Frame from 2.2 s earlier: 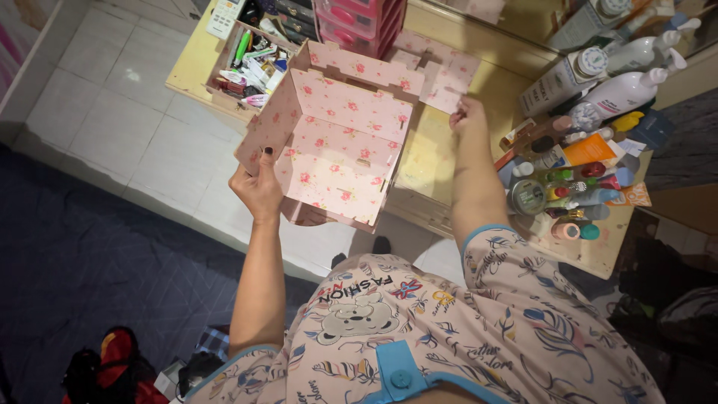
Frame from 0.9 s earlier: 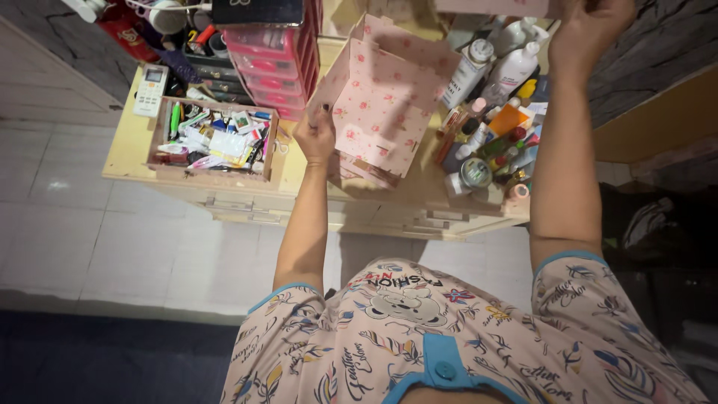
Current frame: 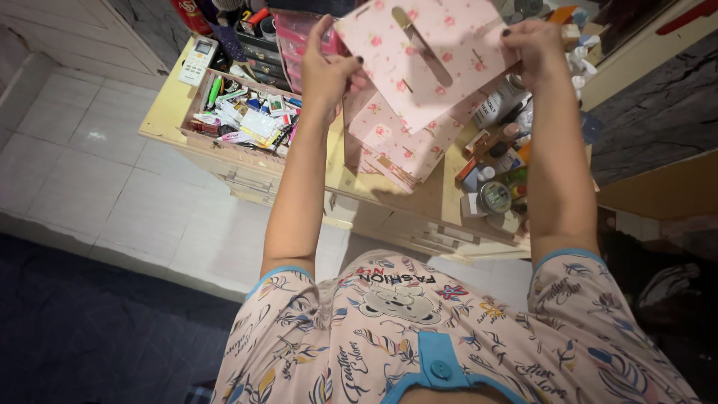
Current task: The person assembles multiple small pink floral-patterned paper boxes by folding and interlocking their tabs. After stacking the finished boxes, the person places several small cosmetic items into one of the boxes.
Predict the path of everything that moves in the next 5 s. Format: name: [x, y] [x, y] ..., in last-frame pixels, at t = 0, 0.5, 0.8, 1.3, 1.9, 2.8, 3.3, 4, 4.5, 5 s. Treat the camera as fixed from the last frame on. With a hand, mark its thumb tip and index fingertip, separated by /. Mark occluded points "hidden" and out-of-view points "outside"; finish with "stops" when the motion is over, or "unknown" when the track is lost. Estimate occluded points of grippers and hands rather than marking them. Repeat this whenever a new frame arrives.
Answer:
pink floral panel with long slot: [424, 50] [438, 78] [434, 84] [435, 91] [407, 85] [344, 40] [344, 40] [369, 12] outside outside
left hand: [357, 63]/[332, 21] [351, 86]/[347, 76] [347, 88]/[345, 83] [346, 92]/[343, 88] [365, 74]/[374, 58] [366, 74]/[377, 68] [331, 70]/[334, 67] [424, 63]/[428, 25] [434, 56]/[444, 34] [436, 56]/[448, 33]
right hand: [505, 35]/[506, 34] [494, 51]/[494, 54] [492, 54]/[492, 54] [490, 56]/[488, 49] [489, 64]/[489, 59] [468, 48]/[468, 40] outside [449, 39]/[448, 35] [450, 43]/[450, 43] [450, 52]/[448, 50]

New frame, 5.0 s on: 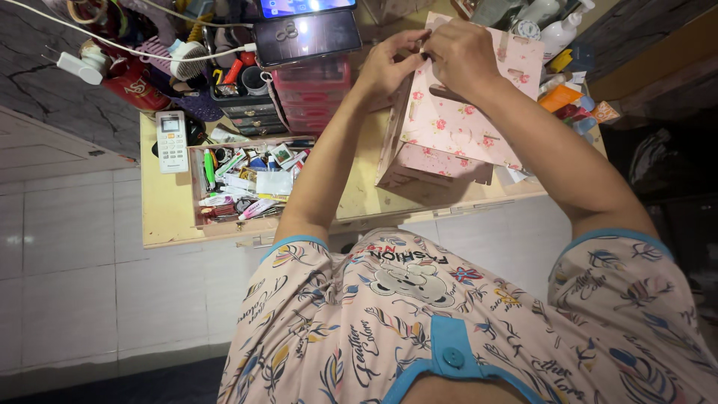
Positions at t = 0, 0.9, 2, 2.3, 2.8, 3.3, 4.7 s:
pink floral panel with long slot: [473, 99] [472, 195] [457, 186] [449, 188] [453, 199] [422, 227] [480, 133]
left hand: [421, 61]/[425, 33] [289, 51]/[287, 52] [391, 120]/[404, 101] [401, 118]/[404, 102] [405, 124]/[402, 103] [334, 72]/[334, 66] [423, 41]/[419, 22]
right hand: [435, 54]/[434, 53] [437, 55]/[434, 49] [415, 107]/[412, 91] [410, 106]/[407, 81] [414, 99]/[411, 77] [417, 84]/[415, 69] [449, 45]/[454, 39]

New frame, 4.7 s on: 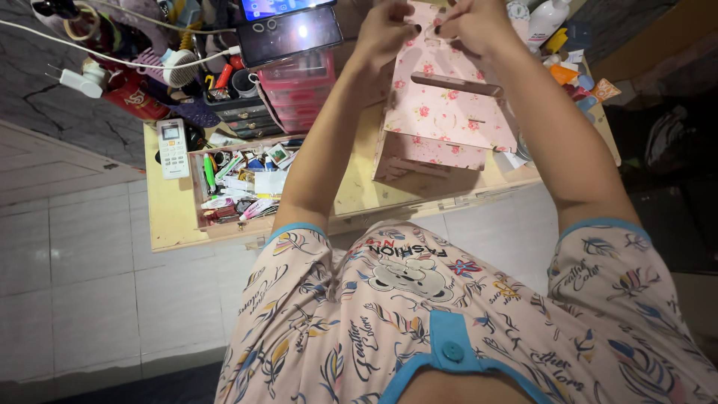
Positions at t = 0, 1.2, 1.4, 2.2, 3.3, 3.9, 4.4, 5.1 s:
left hand: [415, 29]/[411, 10] [405, 38]/[394, 14] [341, 31]/[337, 25] [417, 2]/[417, 6] outside [399, 0]/[395, 2] [266, 28]/[263, 22] [244, 15]/[237, 18]
right hand: [440, 31]/[445, 24] [441, 44]/[443, 38] [433, 36]/[432, 29] [447, 10]/[452, 18] [439, 2]/[447, 5] [446, 7]/[446, 3] [419, 17]/[416, 10] [440, 22]/[442, 21]

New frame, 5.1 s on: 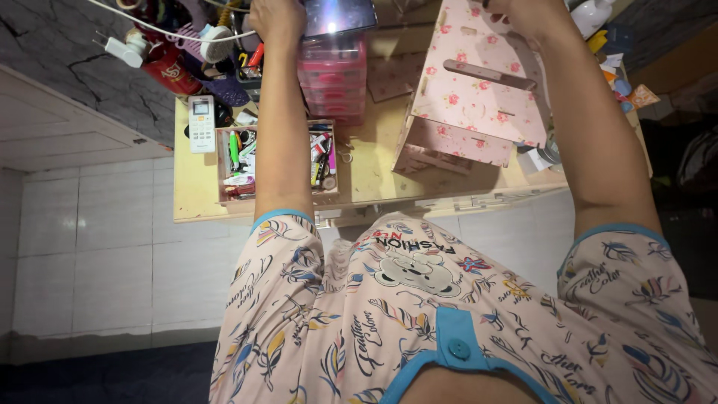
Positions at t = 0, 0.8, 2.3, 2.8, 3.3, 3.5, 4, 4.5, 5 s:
pink floral organizer box: [458, 132] [446, 128] [441, 134] [437, 140] [457, 143] [457, 144] [452, 124] [422, 136] [416, 131]
pink floral panel with long slot: [487, 74] [467, 68] [467, 76] [461, 85] [483, 87] [487, 89] [527, 78] [509, 110] [513, 113]
left hand: outside [469, 15]/[463, 8] [487, 49]/[484, 31] [401, 39]/[402, 35] [406, 170]/[404, 135] [403, 158]/[404, 143] [385, 133]/[382, 133] [379, 104]/[381, 95] [387, 88]/[390, 86]
right hand: [489, 11]/[491, 11] [519, 24]/[520, 25] [519, 52]/[523, 46] [546, 52]/[550, 51] [558, 40]/[564, 38] [558, 33]/[558, 37] [562, 61]/[561, 65] [498, 135]/[491, 136] [483, 118]/[479, 122]

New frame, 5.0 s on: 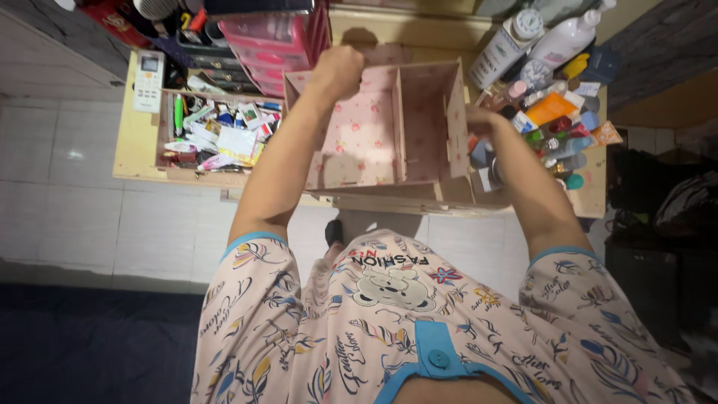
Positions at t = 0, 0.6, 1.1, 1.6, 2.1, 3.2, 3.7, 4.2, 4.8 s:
pink floral organizer box: [376, 126] [401, 123] stops
narrow pink floral strip with cutouts: hidden [398, 28] [388, 29] [397, 38] [390, 35] hidden [380, 59] [374, 37] [381, 105]
left hand: [349, 77]/[354, 75] [374, 54]/[378, 49] [376, 36]/[375, 29] [382, 40]/[379, 35] [376, 33]/[376, 37] unknown
right hand: [450, 117]/[447, 120] [433, 53]/[424, 39] [414, 85]/[393, 50] [413, 48]/[404, 43] [407, 56]/[398, 48] [468, 1]/outside [445, 31]/[428, 25] [428, 26]/[428, 18] [401, 93]/[398, 85]

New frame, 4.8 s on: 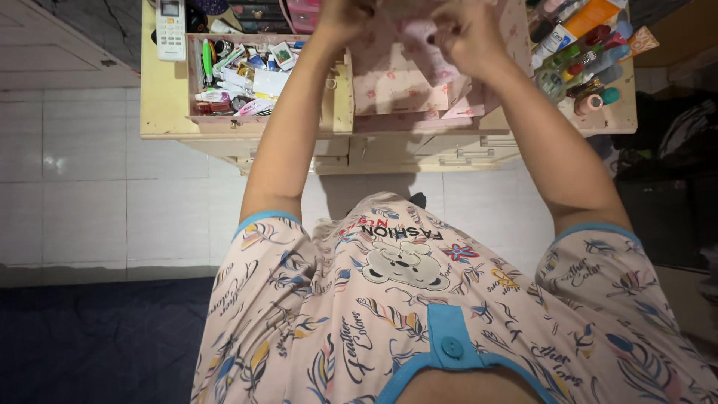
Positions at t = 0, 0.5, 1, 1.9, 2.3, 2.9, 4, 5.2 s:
narrow pink floral strip with cutouts: [429, 50] [435, 60] [415, 82] [413, 106] [400, 101] [400, 94] [412, 87] [394, 89]
left hand: [367, 6]/[371, 2] [381, 26]/[392, 19] [366, 24]/[368, 18] [372, 114]/[366, 100] [365, 107]/[364, 96] [365, 99]/[362, 91] stops
right hand: [443, 40]/[441, 30] [456, 46]/[455, 44] [430, 84]/[423, 72] [424, 97]/[417, 92] [418, 95]/[418, 91] [426, 87]/[413, 86] [407, 89]/[428, 85] [419, 91]/[416, 88]

